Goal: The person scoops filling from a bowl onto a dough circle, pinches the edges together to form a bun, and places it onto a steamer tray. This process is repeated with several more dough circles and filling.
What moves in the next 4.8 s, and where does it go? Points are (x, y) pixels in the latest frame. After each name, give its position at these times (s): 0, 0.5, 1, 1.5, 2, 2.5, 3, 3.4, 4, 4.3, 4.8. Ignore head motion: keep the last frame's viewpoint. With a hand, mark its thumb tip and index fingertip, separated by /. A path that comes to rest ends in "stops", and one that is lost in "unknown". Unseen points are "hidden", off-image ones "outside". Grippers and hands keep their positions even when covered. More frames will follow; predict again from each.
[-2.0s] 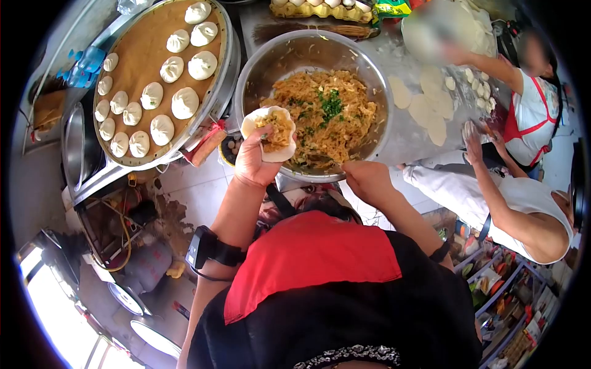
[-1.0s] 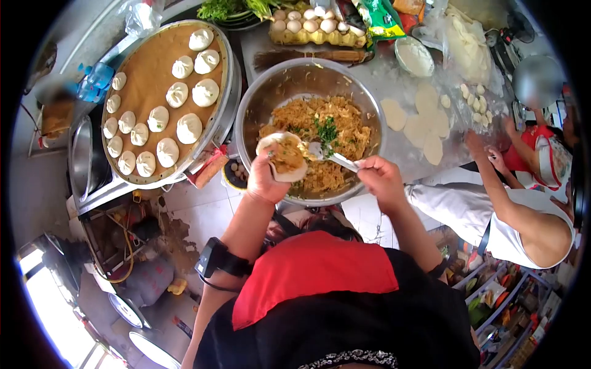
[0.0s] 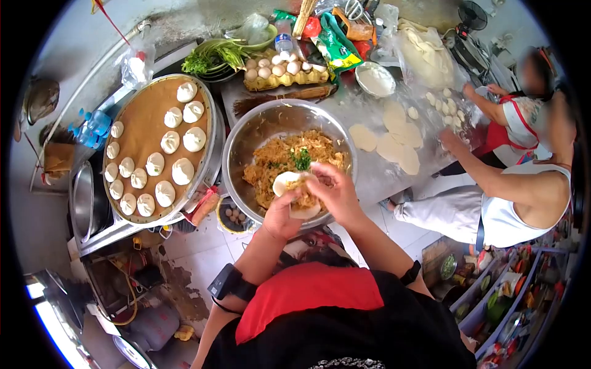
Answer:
metal spoon: (341, 186) (353, 195) stops
dough circle made into a bun: (296, 194) (287, 193) (287, 206) (286, 206) (289, 208) (291, 203) (295, 197) (298, 198) (298, 197) (297, 205) (298, 181)
left hand: (298, 192)/(305, 178) (290, 195)/(294, 180) (292, 214)/(295, 192) (287, 215)/(295, 197) (288, 215)/(298, 200) (284, 197)/(288, 188) (297, 195)/(305, 182) (297, 194)/(303, 185) (280, 169)/(306, 179) (286, 167)/(308, 183) (295, 179)/(296, 160)
right hand: (312, 180)/(312, 170) (309, 195)/(308, 192) (305, 199)/(305, 195) (301, 203)/(301, 197) (301, 203)/(304, 202) (300, 201)/(303, 196) (308, 196)/(312, 190) (309, 200)/(310, 195) (308, 193)/(309, 190) (305, 199)/(307, 191) (304, 183)/(308, 181)

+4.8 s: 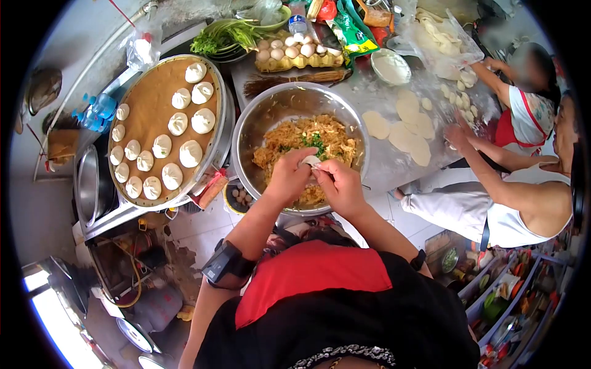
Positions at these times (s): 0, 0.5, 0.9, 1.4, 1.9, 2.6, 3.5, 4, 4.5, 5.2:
dough circle made into a bun: (311, 168) (294, 181) (259, 182) (170, 178) (138, 154) (126, 131) stops
left hand: (308, 166)/(309, 146) (282, 142)/(310, 160) (229, 147)/(267, 160) (148, 160)/(163, 161) (119, 159)/(131, 152) (104, 213)/(112, 206) (100, 213)/(109, 205) (100, 213)/(109, 205) (103, 197)/(114, 190) (191, 193)/(216, 183)
right hand: (318, 171)/(321, 169) (299, 179)/(298, 173) (255, 182)/(256, 176) (153, 182)/(159, 173) (126, 150)/(127, 147) (123, 130)/(120, 120) (120, 132)/(122, 128) (117, 133)/(122, 130) (205, 110)/(208, 104) (372, 159)/(381, 162)

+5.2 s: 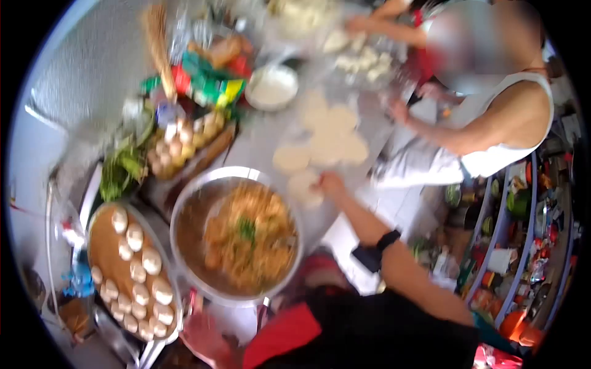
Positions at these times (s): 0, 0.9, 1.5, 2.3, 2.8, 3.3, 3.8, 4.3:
metal spoon: (287, 243) (287, 243) (257, 236) (285, 264) (279, 265) (283, 259) (253, 261) (256, 271)
dough circle made into a bun: (305, 187) (230, 278) (213, 293) (214, 296) (217, 293) (211, 290) (236, 269) (232, 275)
left hand: (179, 331)/(189, 316) (210, 276)/(215, 263) (198, 292)/(199, 281) (199, 293)/(199, 284) (199, 294)/(201, 280) (189, 291)/(198, 276) (216, 269)/(223, 252) (225, 278)/(226, 257)
right hand: (309, 190)/(321, 185) (291, 243)/(283, 229) (277, 248)/(276, 246) (295, 265)/(296, 264) (286, 271)/(285, 267) (293, 260)/(292, 256) (269, 276)/(266, 270) (280, 287)/(277, 286)

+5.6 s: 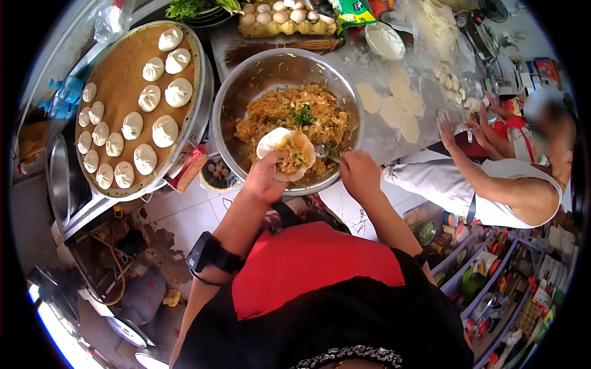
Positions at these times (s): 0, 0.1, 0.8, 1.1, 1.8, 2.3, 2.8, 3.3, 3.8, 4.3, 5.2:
dough circle made into a bun: (286, 154) (290, 155) (293, 161) (284, 159) (280, 151) (278, 155) (284, 156) (308, 160) (319, 162) stops
left hand: (287, 153)/(291, 135) (292, 157)/(296, 138) (295, 169)/(302, 145) (284, 160)/(293, 143) (274, 150)/(288, 137) (269, 151)/(287, 139) (283, 160)/(289, 140) (311, 164)/(313, 148) (323, 163)/(326, 150) (319, 156)/(321, 150) (324, 157)/(331, 142)
right hand: (348, 160)/(345, 153) (340, 156)/(334, 146) (325, 153)/(322, 146) (336, 144)/(330, 138) (309, 160)/(317, 147) (329, 142)/(324, 140) (310, 154)/(308, 149) (327, 154)/(323, 139) (332, 154)/(331, 149) (335, 151)/(335, 147) (338, 150)/(339, 147)

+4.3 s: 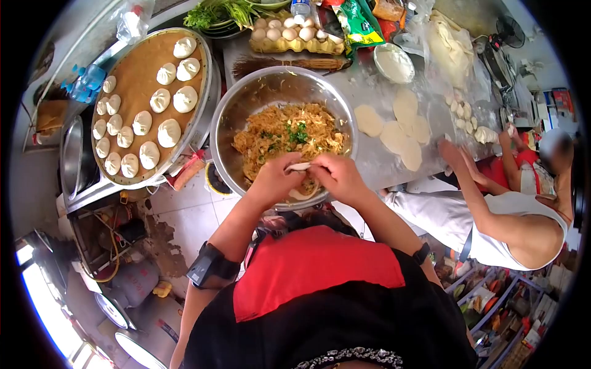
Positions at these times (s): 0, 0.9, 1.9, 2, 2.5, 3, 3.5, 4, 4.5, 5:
dough circle made into a bun: (302, 179) (299, 179) (307, 178) (307, 173) (310, 175) (317, 183) (327, 182) (332, 181) (311, 176) (222, 161)
left hand: (299, 174)/(304, 168) (301, 175)/(311, 162) (303, 174)/(307, 157) (301, 172)/(303, 155) (290, 149)/(317, 157) (294, 142)/(333, 162) (304, 134)/(345, 162) (317, 131)/(350, 154) (279, 151)/(303, 159) (199, 145)/(224, 139)
right hand: (313, 171)/(315, 167) (313, 170)/(316, 168) (314, 174)/(315, 168) (319, 172)/(318, 168) (320, 172)/(322, 168) (327, 185)/(329, 180) (339, 183)/(342, 179) (340, 183)/(343, 177) (326, 179)/(320, 170) (224, 162)/(219, 156)

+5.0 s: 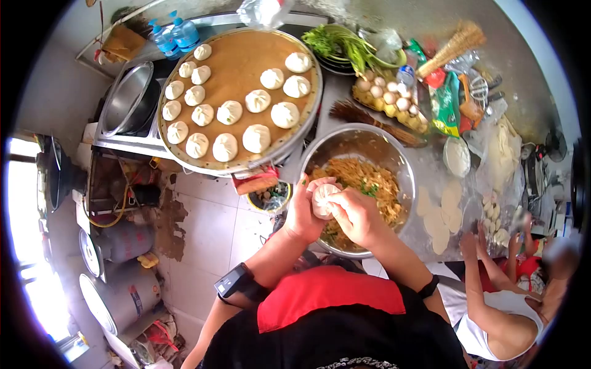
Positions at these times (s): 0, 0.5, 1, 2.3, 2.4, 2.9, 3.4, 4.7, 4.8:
dough circle made into a bun: (325, 200) (263, 145) (280, 127) (287, 46) stops
flat dough circle: hidden hidden hidden hidden hidden (414, 228) (430, 227) (378, 242) (379, 242)
left hand: (303, 173)/(331, 181) (245, 121)/(265, 123) (280, 146)/(289, 111) (277, 61)/(277, 47) (264, 73)/(264, 60) (286, 199)/(280, 189) (380, 230)/(379, 219) (373, 229)/(375, 230) (374, 230)/(376, 228)
right hand: (332, 204)/(332, 199) (297, 129)/(284, 126) (315, 123)/(310, 121) (433, 240)/(438, 238) (426, 244)/(428, 244) (417, 233)/(420, 235) (431, 228)/(431, 221) (391, 249)/(389, 230) (392, 254)/(390, 232)

